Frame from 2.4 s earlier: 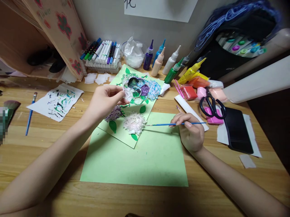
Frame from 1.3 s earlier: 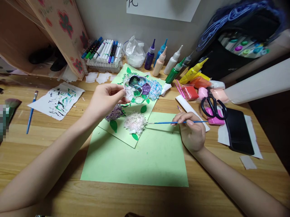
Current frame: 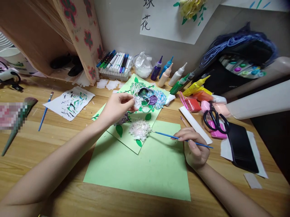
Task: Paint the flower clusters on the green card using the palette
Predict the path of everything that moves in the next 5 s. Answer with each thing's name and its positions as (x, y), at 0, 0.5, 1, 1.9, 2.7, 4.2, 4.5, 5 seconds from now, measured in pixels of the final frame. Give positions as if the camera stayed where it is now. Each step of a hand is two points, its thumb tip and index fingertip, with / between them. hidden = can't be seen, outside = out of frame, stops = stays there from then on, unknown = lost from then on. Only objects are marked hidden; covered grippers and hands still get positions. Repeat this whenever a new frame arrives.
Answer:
small flower-shaped paint palette: (145, 99) (146, 100) (146, 100) (136, 95) (134, 98) (134, 94) stops
thin blue paintbrush: (181, 139) (180, 137) (181, 140) (180, 119) (165, 124) (173, 102) (179, 111) (173, 110)
left hand: (137, 102)/(137, 102) (137, 102)/(137, 103) (137, 102)/(137, 103) (128, 93)/(127, 102) (125, 97)/(126, 103) (125, 93)/(126, 99) stops
right hand: (188, 141)/(179, 141) (188, 139)/(179, 140) (187, 143)/(176, 143) (182, 118)/(167, 120) (168, 122)/(154, 127) (183, 94)/(168, 103) (185, 105)/(166, 113) (178, 106)/(162, 114)

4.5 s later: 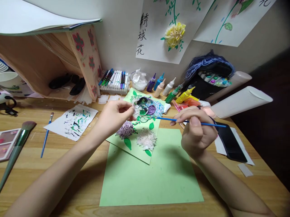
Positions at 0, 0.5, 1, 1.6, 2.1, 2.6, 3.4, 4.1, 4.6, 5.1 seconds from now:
small flower-shaped paint palette: (144, 109) (144, 109) (144, 109) (145, 107) (144, 106) (133, 98) (133, 99) (136, 111) (142, 118) (142, 118)
thin blue paintbrush: (187, 122) (182, 122) (178, 111) (183, 117) (186, 113) (171, 122) (169, 122) (176, 117) (183, 117) (182, 116)
left hand: (136, 110)/(136, 114) (136, 109)/(136, 114) (136, 109)/(136, 114) (134, 109)/(136, 113) (134, 106)/(135, 112) (122, 99)/(125, 101) (124, 100)/(125, 103) (130, 109)/(130, 113) (137, 114)/(133, 122) (137, 114)/(134, 122)
right hand: (191, 116)/(177, 124) (185, 117)/(173, 125) (187, 102)/(180, 112) (192, 109)/(179, 120) (199, 102)/(190, 115) (173, 114)/(167, 127) (168, 116)/(163, 128) (180, 108)/(173, 120) (185, 114)/(171, 121) (185, 113)/(172, 120)

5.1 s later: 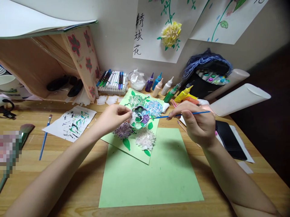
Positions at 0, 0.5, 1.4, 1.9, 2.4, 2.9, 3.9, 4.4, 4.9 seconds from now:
small flower-shaped paint palette: (140, 118) (136, 114) (134, 113) (135, 113) (134, 113) (135, 113) (138, 116) stops
thin blue paintbrush: (179, 115) (178, 121) (159, 134) (161, 132) (162, 131) (165, 130) (180, 115) (179, 119) (188, 120)
left hand: (134, 114)/(132, 122) (130, 112)/(129, 117) (128, 110)/(128, 116) (127, 110)/(128, 116) (128, 111)/(129, 117) (128, 110)/(128, 116) (132, 113)/(131, 120) stops
right hand: (182, 112)/(169, 119) (184, 114)/(172, 123) (163, 128)/(157, 137) (162, 126)/(156, 136) (163, 125)/(158, 134) (167, 122)/(161, 131) (187, 108)/(174, 116) (182, 113)/(170, 120) (193, 108)/(183, 122)

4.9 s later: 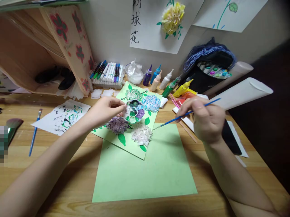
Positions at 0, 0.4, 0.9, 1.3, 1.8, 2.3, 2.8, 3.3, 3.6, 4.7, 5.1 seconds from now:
thin blue paintbrush: (186, 115) (172, 121) (167, 122) (167, 120) (169, 119) (170, 119) (170, 119) (172, 113) stops
right hand: (193, 101)/(180, 116) (171, 113)/(165, 125) (168, 114)/(163, 126) (169, 112)/(163, 124) (170, 111)/(164, 123) (170, 112)/(164, 124) (173, 111)/(166, 123) (178, 108)/(166, 116) (177, 108)/(166, 115) (175, 109)/(166, 121) (176, 107)/(167, 119)

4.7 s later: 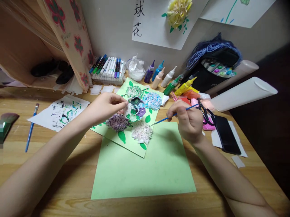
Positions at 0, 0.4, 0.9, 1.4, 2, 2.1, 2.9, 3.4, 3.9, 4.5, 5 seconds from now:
small flower-shaped paint palette: (135, 110) (136, 109) (135, 109) (135, 109) (138, 115) (138, 115) (135, 112) (131, 106) (131, 106) (131, 106) (133, 111)
thin blue paintbrush: (174, 115) (174, 113) (169, 114) (168, 113) (174, 111) (173, 112) (176, 115) (155, 135) (155, 132) (165, 126) (174, 113)
left hand: (128, 106)/(127, 114) (128, 106)/(127, 114) (128, 105)/(126, 113) (128, 105)/(127, 112) (133, 110)/(130, 118) (133, 110)/(130, 119) (129, 108)/(127, 116) (125, 103)/(124, 111) (125, 103)/(124, 110) (125, 104)/(123, 110) (126, 106)/(125, 114)
right hand: (179, 107)/(168, 119) (180, 104)/(169, 117) (174, 103)/(167, 116) (174, 103)/(166, 116) (183, 105)/(167, 114) (181, 106)/(167, 115) (184, 111)/(168, 119) (158, 137)/(150, 140) (158, 134)/(150, 137) (169, 126)/(156, 130) (183, 112)/(166, 116)

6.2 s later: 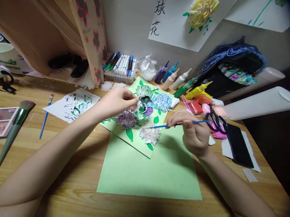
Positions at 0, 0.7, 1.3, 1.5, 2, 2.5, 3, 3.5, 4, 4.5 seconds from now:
thin blue paintbrush: (179, 124) (173, 123) (172, 122) (172, 123) (173, 121) (174, 122) (194, 121) (185, 116) (198, 120) (175, 129)
right hand: (186, 121)/(170, 127) (177, 121)/(165, 126) (176, 120)/(164, 125) (175, 120)/(164, 125) (178, 118)/(165, 124) (181, 119)/(168, 125) (202, 120)/(179, 124) (197, 115)/(178, 118) (215, 119)/(186, 122) (180, 129)/(166, 132)

